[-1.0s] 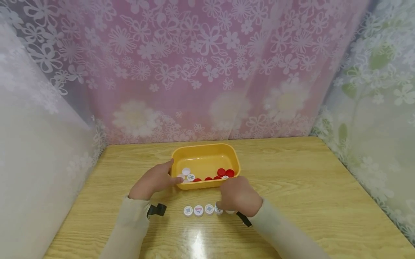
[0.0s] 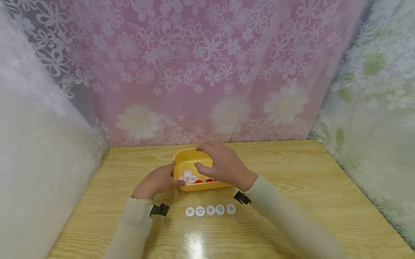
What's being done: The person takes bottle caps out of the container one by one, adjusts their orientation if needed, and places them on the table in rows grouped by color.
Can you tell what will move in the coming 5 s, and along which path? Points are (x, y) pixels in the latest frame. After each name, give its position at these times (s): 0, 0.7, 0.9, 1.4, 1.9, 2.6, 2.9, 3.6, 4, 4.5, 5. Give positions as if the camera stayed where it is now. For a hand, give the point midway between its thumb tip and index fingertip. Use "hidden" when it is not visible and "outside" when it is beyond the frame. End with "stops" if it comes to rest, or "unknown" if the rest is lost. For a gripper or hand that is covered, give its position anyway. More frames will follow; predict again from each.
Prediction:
plain white bottle cap: (187, 173) (187, 173) (187, 173) hidden hidden (202, 162) (203, 168) (195, 199) (193, 221) (191, 235) (188, 238)
right hand: (199, 159) (191, 173) (191, 175) (192, 179) (193, 178) (203, 163) (203, 169) (197, 200) (195, 223) (195, 233) (192, 236)

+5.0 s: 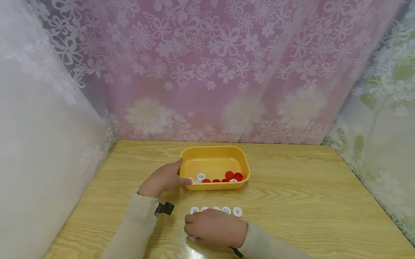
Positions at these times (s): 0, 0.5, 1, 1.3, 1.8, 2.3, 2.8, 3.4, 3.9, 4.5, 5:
plain white bottle cap: (192, 238) (193, 233) (194, 233) (194, 232) (194, 224) stops
white bottle cap with teal lettering: (201, 177) (201, 177) (201, 177) (201, 177) (201, 177) (201, 177) hidden hidden hidden (200, 166) (206, 199)
right hand: (197, 237) (198, 232) (202, 234) (201, 234) (199, 210) (204, 173) (204, 177) (204, 179) (205, 179) (203, 170) (210, 200)

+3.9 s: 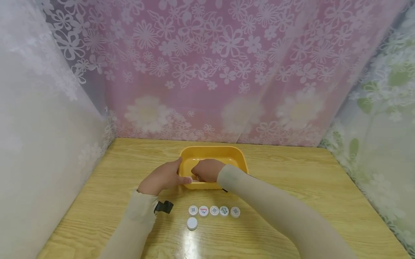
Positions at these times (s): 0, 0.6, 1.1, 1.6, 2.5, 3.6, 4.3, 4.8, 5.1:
white bottle cap with teal lettering: hidden (199, 165) (205, 198) (207, 216) (203, 231) (203, 226) stops
right hand: (204, 179) (202, 169) (209, 199) (211, 216) (207, 227) (209, 211) (207, 174) (195, 178) (196, 181)

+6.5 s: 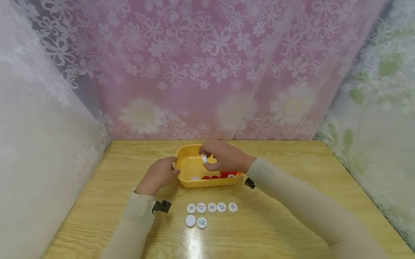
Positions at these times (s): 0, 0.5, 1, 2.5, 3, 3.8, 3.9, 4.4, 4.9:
white bottle cap with QR code: (204, 158) (214, 222) (212, 226) (213, 223) stops
white bottle cap with green logo: (195, 178) (195, 178) (195, 178) (195, 178) (195, 178) (197, 172) (197, 171) (198, 168) (225, 184)
right hand: (206, 162) (218, 221) (218, 229) (213, 162) (204, 171) (195, 182) (196, 182) (199, 170) (227, 185)

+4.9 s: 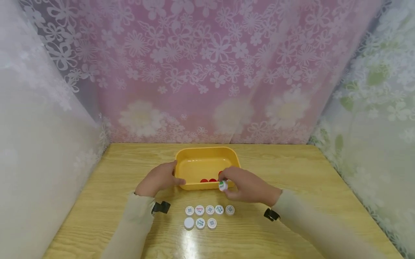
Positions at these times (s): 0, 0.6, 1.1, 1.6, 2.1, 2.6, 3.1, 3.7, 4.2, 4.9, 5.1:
white bottle cap with green logo: (223, 186) (222, 227) (220, 224) stops
white bottle cap with QR code: (229, 180) (229, 180) (229, 180) (229, 180) (229, 180) (229, 180) (229, 180) (229, 180) (229, 180) (222, 173) (220, 171)
red bottle cap: (204, 181) (204, 181) (204, 181) (204, 181) (204, 181) (204, 181) (204, 181) (198, 174) (206, 177) stops
red bottle cap: (222, 175) (222, 175) (222, 175) (222, 175) (222, 175) (222, 175) hidden hidden hidden (216, 170) (213, 168)
right hand: (225, 187) (225, 227) (227, 229) (231, 206) (223, 170) (210, 170) (206, 182) (202, 178) (214, 178) (227, 175) (225, 173)

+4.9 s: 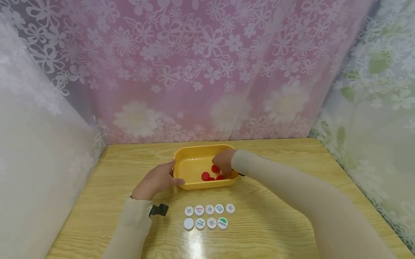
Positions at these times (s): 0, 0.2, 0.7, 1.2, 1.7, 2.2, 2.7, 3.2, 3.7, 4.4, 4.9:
white bottle cap with QR code: (221, 171) (219, 169) (221, 175) (234, 223) stops
red bottle cap: (226, 174) (226, 174) (226, 174) (226, 174) (226, 174) (226, 174) (226, 174) (226, 174) (226, 174) (214, 172) hidden
left hand: (184, 170) (185, 170) (185, 171) (186, 171) (187, 172) (185, 171) (185, 156) (180, 165) (182, 168) stops
right hand: (227, 173) (224, 170) (226, 179) (240, 224) (238, 226) (235, 174) (227, 156) (229, 159) (230, 160) (230, 161) (212, 159)

